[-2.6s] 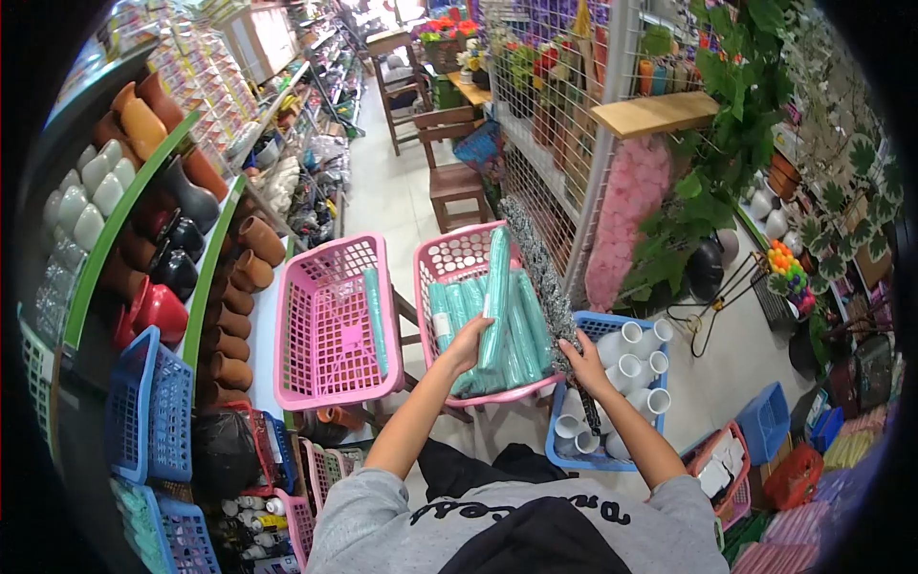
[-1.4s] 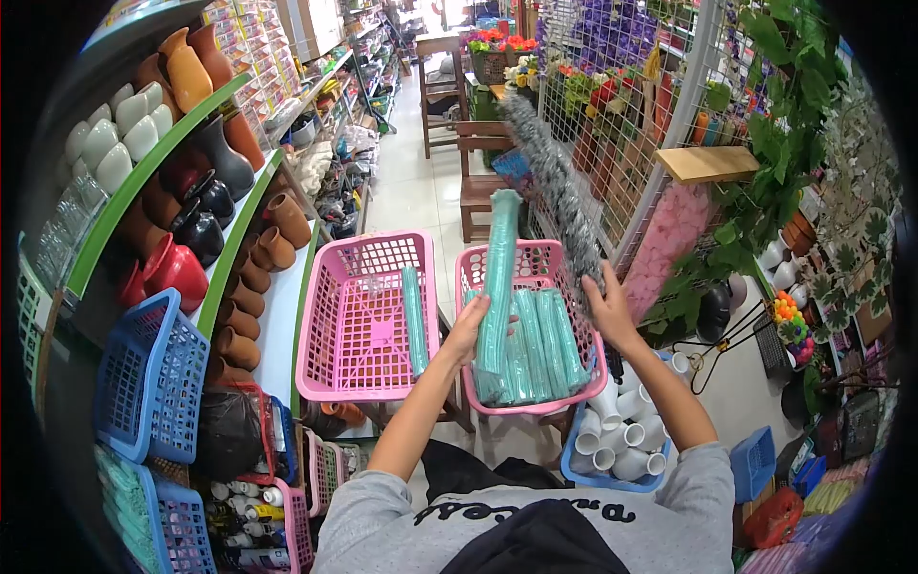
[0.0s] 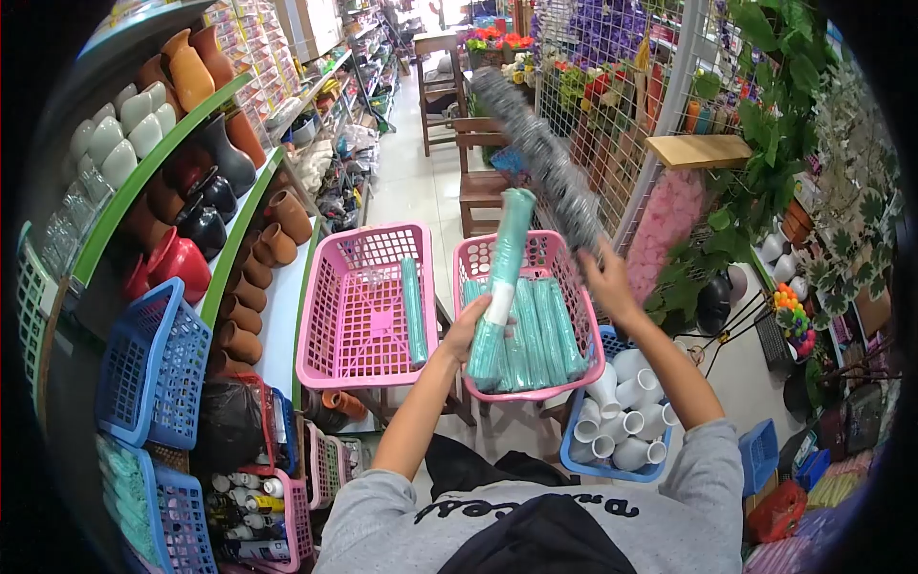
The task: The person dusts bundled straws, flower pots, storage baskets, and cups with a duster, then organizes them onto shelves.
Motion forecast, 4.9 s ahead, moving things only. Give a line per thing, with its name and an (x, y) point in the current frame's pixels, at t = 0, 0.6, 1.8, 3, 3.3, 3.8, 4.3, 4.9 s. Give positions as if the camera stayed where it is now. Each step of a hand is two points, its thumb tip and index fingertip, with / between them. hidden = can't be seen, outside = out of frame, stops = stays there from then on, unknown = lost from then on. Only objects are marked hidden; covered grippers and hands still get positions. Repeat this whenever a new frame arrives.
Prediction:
grey fluffy duster: (556, 179) (510, 236) (492, 261) (506, 247) (470, 254) (459, 263) (537, 271) (593, 306)
teal straw bundle: (501, 290) (496, 294) (487, 311) (393, 287) (380, 305) (394, 319) stops
left hand: (486, 295)/(506, 298) (480, 295)/(502, 298) (480, 322)/(485, 334) (397, 294)/(395, 286) (393, 317)/(378, 299) (407, 328)/(389, 316) (502, 307)/(491, 283) (562, 346)/(540, 331)
right hand: (583, 255)/(584, 235) (577, 295)/(569, 275) (569, 310)/(552, 289) (519, 285)/(520, 277) (482, 296)/(485, 295) (471, 304)/(476, 300) (543, 308)/(544, 305) (598, 347)/(601, 338)

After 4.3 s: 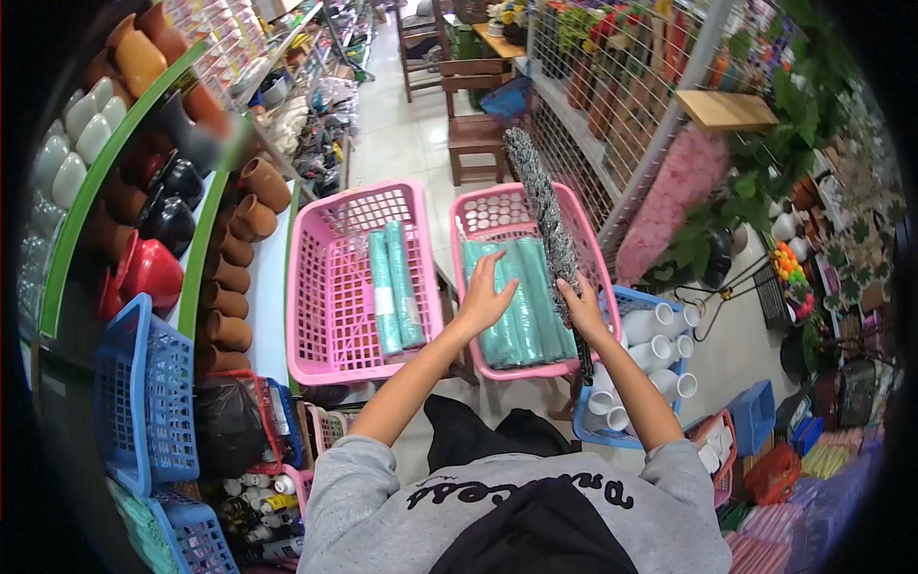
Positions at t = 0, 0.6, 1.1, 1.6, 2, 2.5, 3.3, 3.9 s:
grey fluffy duster: (552, 237) (607, 276) (608, 273) (475, 333) (537, 159) (553, 162) (593, 165) (504, 268)
teal straw bundle: hidden (562, 295) (557, 288) (519, 255) (495, 276) (514, 280) (520, 279) (510, 278)
left hand: (514, 282)/(500, 253) (575, 313)/(550, 297) (559, 291)/(538, 286) (499, 268)/(530, 279) (482, 280)/(508, 279) (499, 270)/(522, 275) (516, 274)/(525, 263) (501, 270)/(524, 273)
right hand: (560, 280)/(561, 275) (619, 322)/(620, 310) (621, 326)/(620, 315) (579, 332)/(566, 309) (589, 261)/(588, 230) (608, 248)/(603, 222) (621, 259)/(621, 225) (616, 304)/(595, 280)

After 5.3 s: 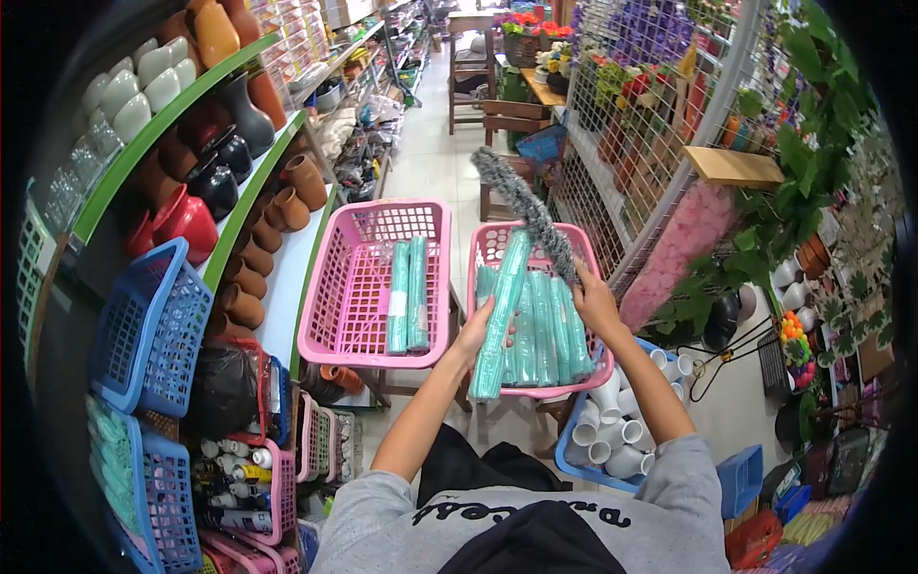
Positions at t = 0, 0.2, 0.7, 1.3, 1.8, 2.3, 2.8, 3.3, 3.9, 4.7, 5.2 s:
grey fluffy duster: (536, 222) (535, 241) (504, 266) (514, 291) stops
teal straw bundle: (417, 294) (417, 294) (417, 294) (420, 292) (412, 270) (391, 317) (323, 432) (273, 555) (146, 548) (123, 497) (124, 494)
teal straw bundle: (501, 313) (461, 305) (364, 280) (382, 302) (363, 274) (350, 323) (306, 433) (266, 540) outside outside (119, 533)
left hand: (489, 294)/(512, 303) (445, 288)/(475, 299) (345, 263)/(365, 269) (382, 295)/(361, 279) (353, 265)/(351, 255) (318, 322)/(346, 318) (271, 465)/(294, 446) outside/(256, 565) unknown
right hand: (575, 285)/(571, 257) (545, 289)/(553, 269) (505, 303)/(513, 275) (411, 308)/(432, 276) (407, 276)/(416, 262) (383, 330)/(389, 316) (323, 465)/(316, 437) outside unknown

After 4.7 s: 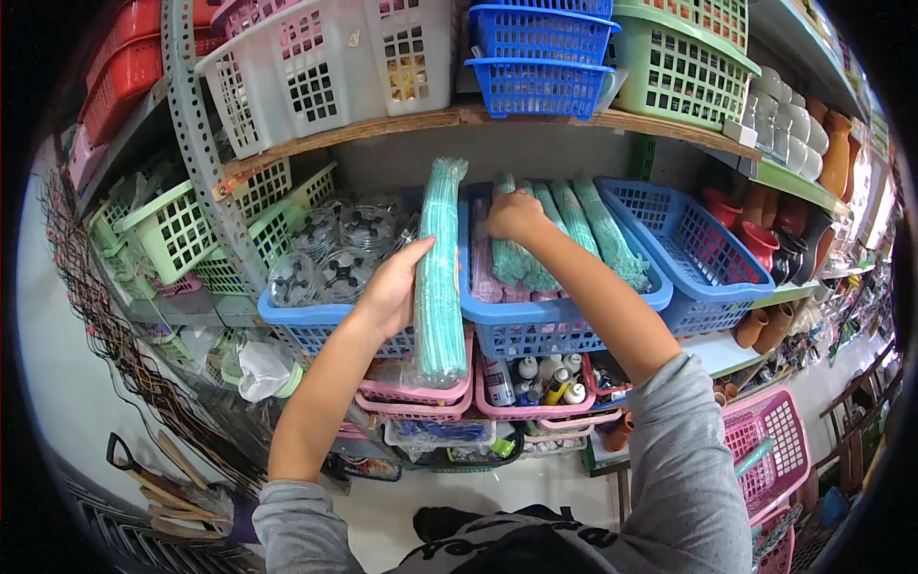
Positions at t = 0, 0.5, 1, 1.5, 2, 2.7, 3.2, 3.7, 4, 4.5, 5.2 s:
teal straw bundle: (439, 273) (460, 223) (476, 238) (478, 235) stops
left hand: (430, 236)/(460, 251) (473, 192)/(458, 192) (498, 215)/(477, 210) unknown
right hand: (491, 220)/(503, 199) (502, 225)/(512, 220) (498, 218)/(513, 208) (504, 242)/(515, 216) (520, 254)/(527, 228) (535, 437)/(538, 408) outside outside outside (744, 499)/(746, 495) (723, 469)/(740, 478)

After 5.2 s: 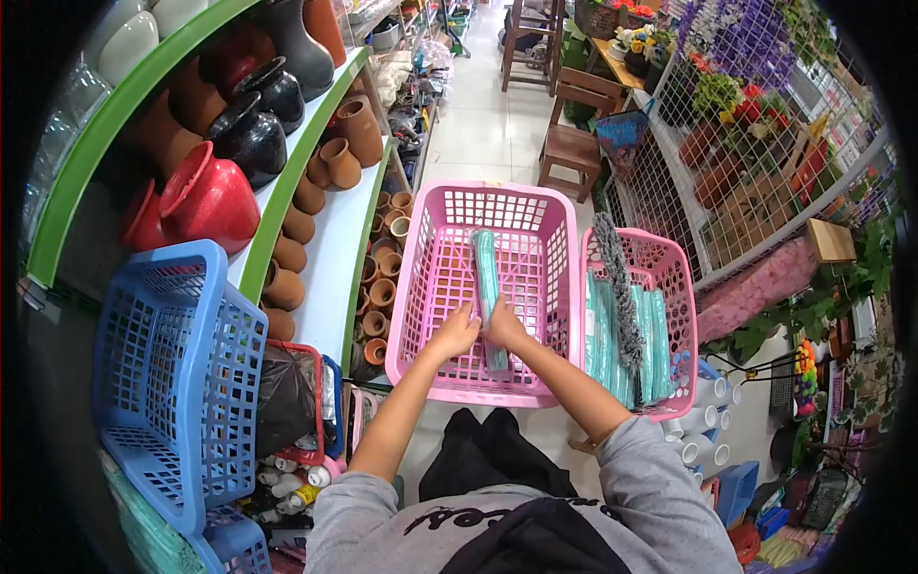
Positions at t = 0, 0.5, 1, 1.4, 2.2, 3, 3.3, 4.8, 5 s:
teal straw bundle: (491, 296) (501, 279) (470, 322) (398, 467) outside (124, 495) (129, 496) (135, 479) (135, 479)
left hand: (476, 318)/(468, 301) (478, 293)/(488, 283) (469, 360)/(470, 330) (415, 539)/(375, 491) unknown
right hand: (477, 329)/(503, 299) (503, 319)/(506, 278) (505, 398)/(491, 334) (456, 558)/(421, 498) unknown

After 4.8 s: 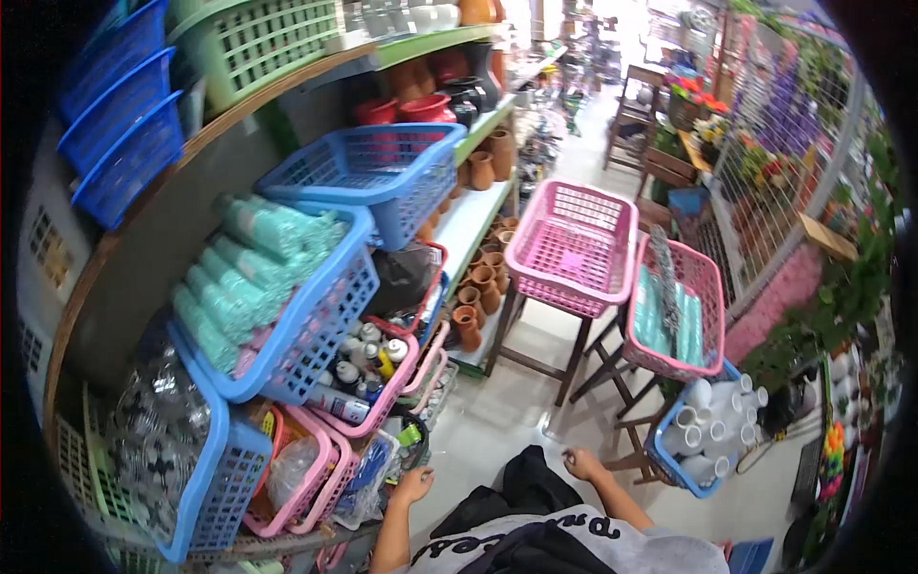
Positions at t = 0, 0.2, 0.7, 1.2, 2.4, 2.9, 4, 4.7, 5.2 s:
grey fluffy duster: (667, 287) (667, 287) (667, 287) (672, 279) (719, 294) (728, 294) (695, 188) (695, 187) (642, 238)
teal straw bundle: hidden hidden hidden hidden (679, 323) (693, 314) (655, 216) (661, 216) (661, 206)
left hand: (435, 476)/(433, 469) (445, 493)/(444, 497) (524, 424)/(519, 424) (665, 325)/(667, 322) (683, 335)/(671, 323) (691, 318)/(679, 313) (651, 214)/(661, 225) (654, 203)/(668, 216) (653, 201)/(664, 213)
right hand: (564, 464)/(563, 456) (580, 509)/(583, 506) (600, 461)/(599, 460) (672, 320)/(681, 311) (716, 328)/(720, 322) (723, 328)/(727, 321) (718, 242)/(719, 230) (719, 246)/(719, 233) (707, 270)/(702, 241)

